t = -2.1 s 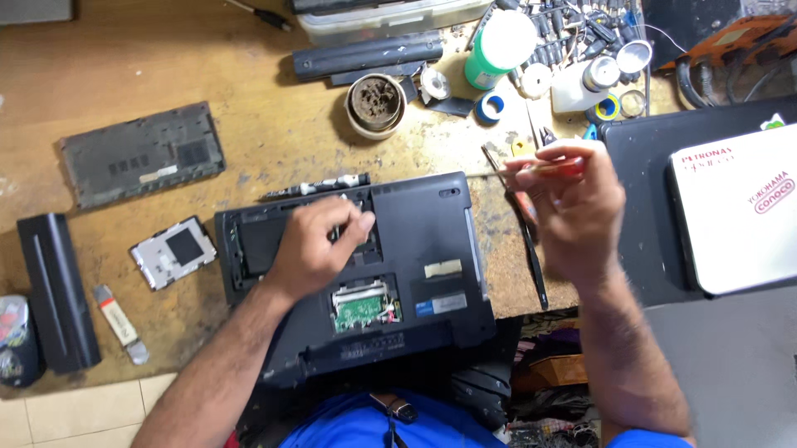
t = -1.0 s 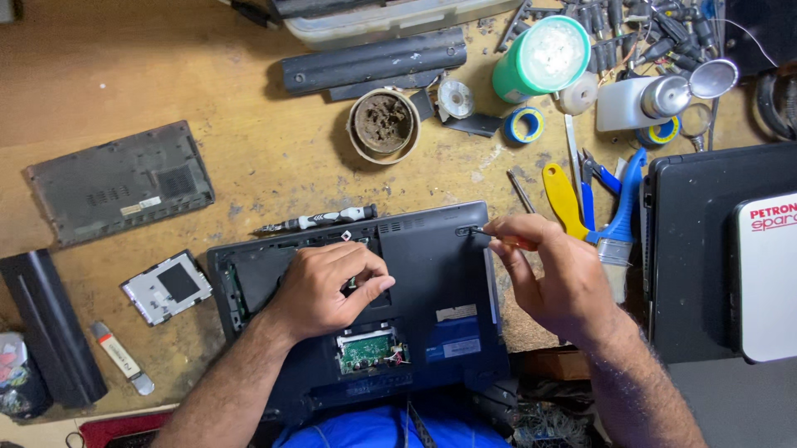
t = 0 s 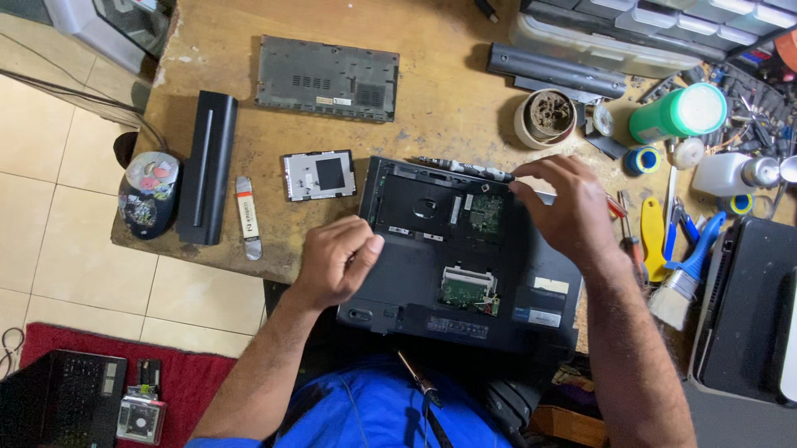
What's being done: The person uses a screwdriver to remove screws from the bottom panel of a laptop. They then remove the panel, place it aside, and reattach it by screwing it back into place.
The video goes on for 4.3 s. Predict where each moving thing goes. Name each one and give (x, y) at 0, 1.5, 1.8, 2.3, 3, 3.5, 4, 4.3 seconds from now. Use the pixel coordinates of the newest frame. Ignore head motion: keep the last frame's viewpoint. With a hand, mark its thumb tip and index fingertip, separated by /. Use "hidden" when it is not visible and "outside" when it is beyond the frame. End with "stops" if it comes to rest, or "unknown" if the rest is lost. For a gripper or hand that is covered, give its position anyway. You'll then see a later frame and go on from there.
black and silver precision screwdriver: (466, 168) (401, 186) (390, 187) (376, 187) (365, 201) (378, 190) (371, 188) (367, 187)
left hand: (379, 236)/(369, 261) (380, 203)/(377, 194) (388, 228)/(379, 191) (382, 232)/(375, 196) (377, 230)/(359, 237) (320, 182)/(314, 186) (312, 180)/(317, 183) (352, 217)/(357, 229)
right hand: (513, 183)/(513, 174) (421, 177)/(405, 180) (403, 179)/(385, 190) (379, 200)/(372, 199) (358, 204)/(358, 189) (381, 194)/(353, 168) (369, 191)/(374, 184) (381, 196)/(367, 189)

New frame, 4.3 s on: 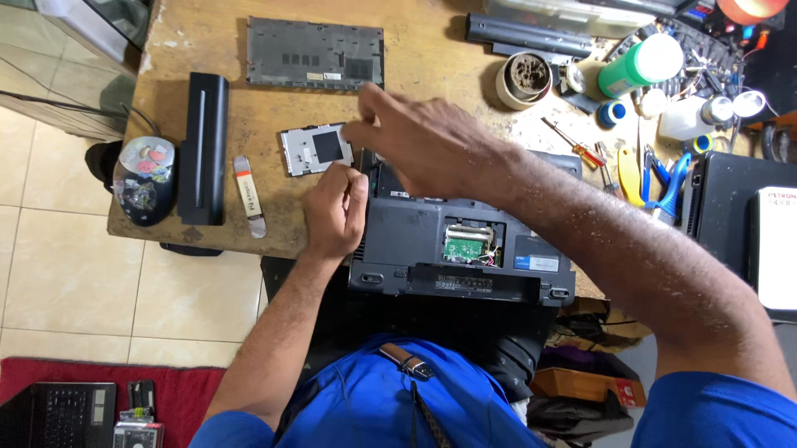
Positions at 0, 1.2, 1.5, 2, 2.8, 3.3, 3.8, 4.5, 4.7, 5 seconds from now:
black and silver precision screwdriver: (370, 147) (449, 136) (538, 148) (597, 146) (546, 156) (519, 163) (530, 159) stops
left hand: (358, 177)/(362, 192) (387, 175)/(389, 166) (463, 164)/(459, 160) (514, 157)/(512, 154) (491, 181)/(504, 143) (483, 171)/(504, 165) (394, 164)/(400, 155) (305, 147)/(305, 145) (297, 139)/(294, 139) (310, 165)/(305, 161)
right hand: (385, 152)/(371, 147) (434, 138)/(437, 132) (546, 147)/(545, 141) (606, 144)/(604, 141) (551, 152)/(560, 161) (529, 163)/(538, 166) (534, 171)/(508, 128) (531, 160)/(512, 117) (531, 164)/(511, 126) (528, 157)/(514, 126)

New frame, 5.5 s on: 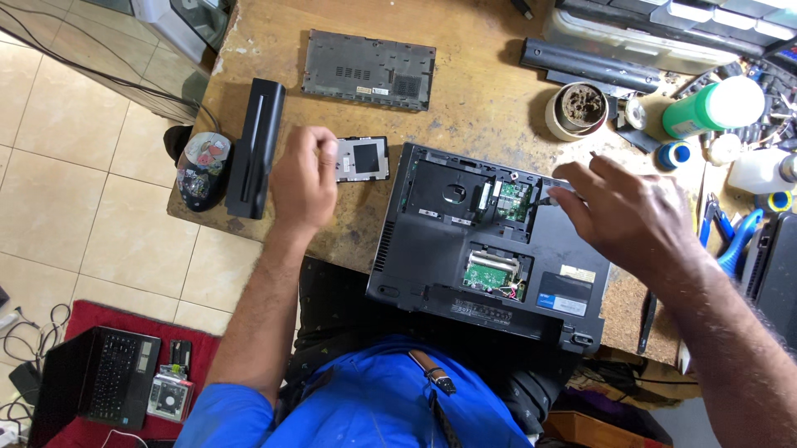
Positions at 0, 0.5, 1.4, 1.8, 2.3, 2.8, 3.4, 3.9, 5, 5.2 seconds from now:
black and silver precision screwdriver: (552, 199) (550, 202) (550, 195) (545, 199) (542, 201) (540, 202) (546, 201) (579, 170) (544, 169) (541, 168)
left hand: (329, 141)/(330, 143) (535, 204)/(518, 198) (516, 155)/(518, 152) (508, 154)/(511, 149) (515, 182)/(519, 183) (514, 181)/(515, 182) (512, 177)/(517, 181) (517, 174)/(516, 171) (490, 194)/(531, 164) (488, 192)/(524, 166)
right hand: (549, 190)/(560, 174) (548, 199)/(555, 176) (549, 199)/(554, 189) (550, 202)/(571, 203) (550, 202)/(563, 205) (542, 200)/(564, 209) (553, 201)/(564, 201) (584, 172)/(578, 164) (551, 178)/(555, 168) (547, 177)/(553, 169)

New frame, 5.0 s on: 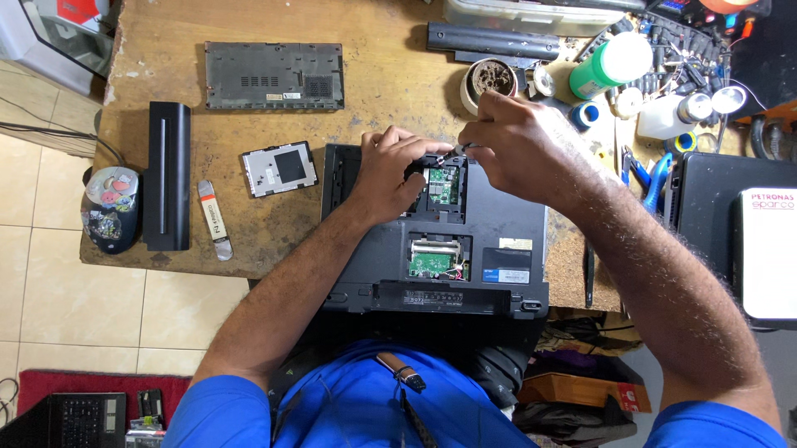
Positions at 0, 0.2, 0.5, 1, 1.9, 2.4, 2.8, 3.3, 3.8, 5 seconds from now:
black and silver precision screwdriver: (462, 148) (459, 148) (449, 152) (446, 154) (459, 147) (445, 157) (464, 140) (497, 131) (512, 140) (476, 151)
left hand: (417, 182)/(451, 146) (416, 180)/(444, 149) (414, 182)/(445, 152) (349, 138)/(359, 111) (246, 187)/(255, 181) (315, 163)/(316, 166) (396, 149)/(402, 160) (435, 142)/(435, 138) (454, 155)/(450, 144) (437, 168)/(458, 161)
right hand: (470, 156)/(472, 146) (466, 155)/(470, 147) (461, 152)/(472, 153) (444, 148)/(451, 134) (467, 145)/(431, 111) (450, 150)/(434, 124) (468, 149)/(461, 138) (511, 128)/(507, 120) (520, 141)/(518, 139) (481, 151)/(491, 149)

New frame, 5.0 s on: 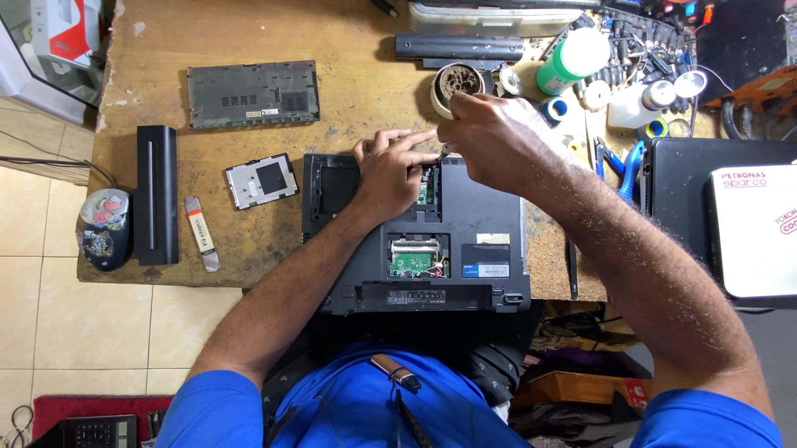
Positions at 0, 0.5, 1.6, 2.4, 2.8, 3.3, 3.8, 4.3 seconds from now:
black and silver precision screwdriver: (446, 149) (449, 146) hidden (456, 142) (459, 139) (454, 143) (370, 144) (357, 133)
left hand: (415, 170)/(435, 162) (443, 156)/(443, 136) (453, 150)/(446, 141) (226, 182)/(224, 175) (252, 197)/(247, 197) (253, 170)/(251, 175) (322, 153)/(324, 162) (309, 145)/(316, 147)
right hand: (451, 149)/(460, 146) (441, 154)/(436, 126) (430, 134)/(435, 112) (454, 142)/(446, 109) (460, 146)/(436, 102) (458, 147)/(441, 120) (374, 149)/(380, 134) (362, 131)/(365, 122)

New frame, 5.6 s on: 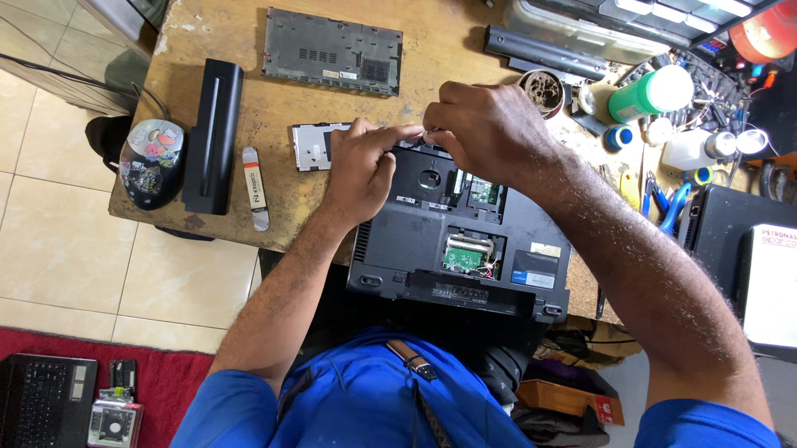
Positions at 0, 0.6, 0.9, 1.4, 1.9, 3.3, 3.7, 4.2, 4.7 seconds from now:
black and silver precision screwdriver: (430, 136) (422, 129) hidden hidden hidden (496, 137) (507, 139) (477, 140) (469, 138)
left hand: (388, 156)/(420, 131) (441, 137)/(426, 125) (432, 131)/(420, 132) (336, 127)/(355, 120) (312, 162)/(308, 161) (436, 147)/(431, 149) (450, 145)/(444, 148) (440, 168)/(458, 143) (441, 168)/(457, 140)
right hand: (432, 137)/(432, 130) (415, 117)/(428, 104) (427, 131)/(415, 107) (419, 128)/(407, 115) (406, 121)/(419, 110) (508, 136)/(510, 127) (515, 138)/(517, 129) (477, 146)/(480, 135) (477, 135)/(469, 127)

